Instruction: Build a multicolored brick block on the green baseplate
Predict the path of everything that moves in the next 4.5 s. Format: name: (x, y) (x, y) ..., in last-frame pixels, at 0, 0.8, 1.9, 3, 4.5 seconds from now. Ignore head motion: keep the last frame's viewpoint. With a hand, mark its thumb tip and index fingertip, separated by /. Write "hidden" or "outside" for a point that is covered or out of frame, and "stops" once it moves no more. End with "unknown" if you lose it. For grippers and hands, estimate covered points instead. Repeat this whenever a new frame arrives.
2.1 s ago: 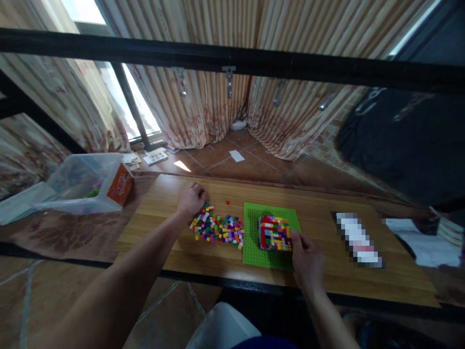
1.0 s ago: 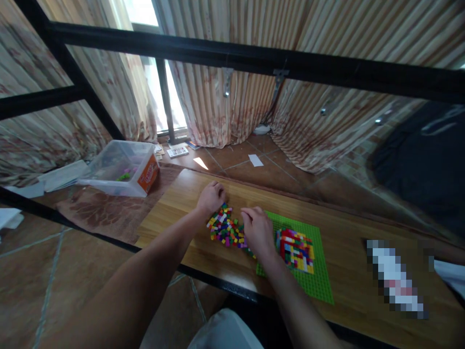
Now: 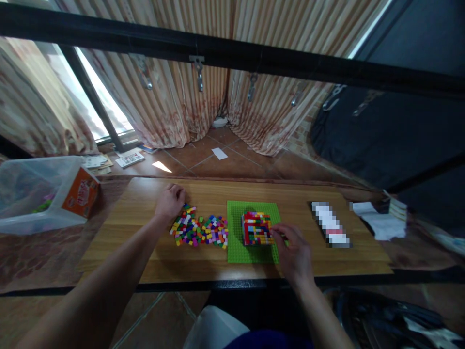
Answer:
right hand: (274, 231)/(270, 230) (268, 222)/(270, 220) (268, 221)/(270, 217) (222, 249)/(219, 245) (222, 253)/(214, 249)

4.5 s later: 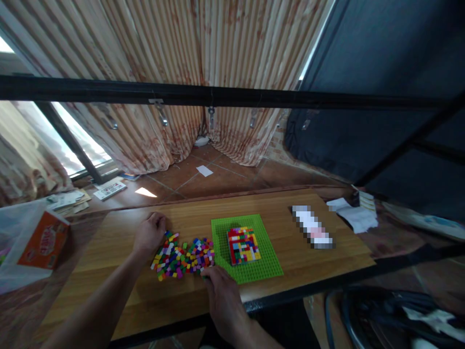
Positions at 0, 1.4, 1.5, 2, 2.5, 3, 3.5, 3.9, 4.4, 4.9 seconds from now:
small green brick: (203, 274) (238, 256) (248, 247) (251, 241) (252, 241) (251, 241) (251, 239) hidden hidden hidden
right hand: (209, 281)/(199, 278) (242, 262)/(236, 252) (252, 254)/(247, 247) (255, 244)/(253, 241) (256, 245)/(252, 242) (254, 243)/(253, 237) (254, 240)/(254, 235) (252, 239)/(254, 234) (244, 270)/(242, 263) (208, 276)/(205, 272)

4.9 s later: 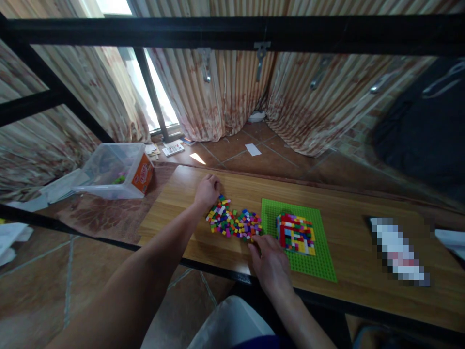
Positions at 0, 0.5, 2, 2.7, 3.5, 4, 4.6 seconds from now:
small toy brick: hidden hidden (254, 235) (306, 227) (307, 228) (305, 227) (307, 231)
right hand: (253, 243)/(250, 239) (256, 238)/(249, 238) (257, 242)/(248, 239) (310, 232)/(305, 226) (309, 231)/(308, 227) (311, 235)/(302, 228) (309, 238)/(303, 227)

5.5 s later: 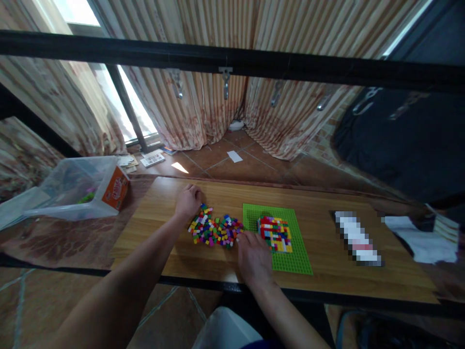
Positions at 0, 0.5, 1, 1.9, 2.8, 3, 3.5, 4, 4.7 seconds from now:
small pale brick: (238, 238) (236, 238) (274, 242) (285, 234) (287, 232) (288, 231) hidden hidden hidden
right hand: (242, 241)/(235, 241) (240, 244)/(231, 241) (280, 249)/(273, 243) (286, 235)/(281, 233) (289, 234)/(289, 229) (288, 232)/(289, 228) (288, 233)/(287, 228) (248, 240)/(239, 238) (240, 237)/(236, 240)

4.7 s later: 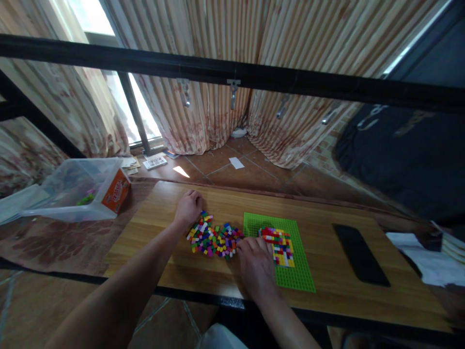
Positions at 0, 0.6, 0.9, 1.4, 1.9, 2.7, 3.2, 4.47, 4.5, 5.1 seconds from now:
right hand: (241, 247)/(237, 250) (287, 245)/(285, 242) (284, 243)/(281, 241) (285, 242)/(282, 239) (285, 241)/(282, 238) (243, 246)/(236, 241) (243, 245)/(235, 237) (237, 247)/(229, 245) (237, 247)/(229, 244) (238, 245)/(236, 239)

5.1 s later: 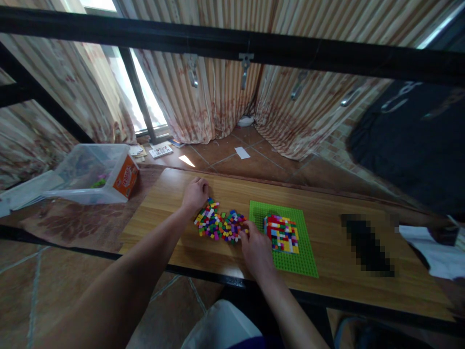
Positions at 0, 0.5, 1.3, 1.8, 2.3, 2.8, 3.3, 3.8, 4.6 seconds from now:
small purple brick: (242, 228) (243, 230) (295, 242) (291, 232) (291, 232) (292, 233) hidden hidden hidden
right hand: (243, 231)/(242, 226) (243, 230)/(243, 229) (299, 246)/(293, 242) (292, 234)/(289, 233) (291, 232)/(294, 230) (291, 233)/(295, 229) (251, 231)/(249, 225) (253, 230)/(251, 231) (293, 237)/(291, 236)

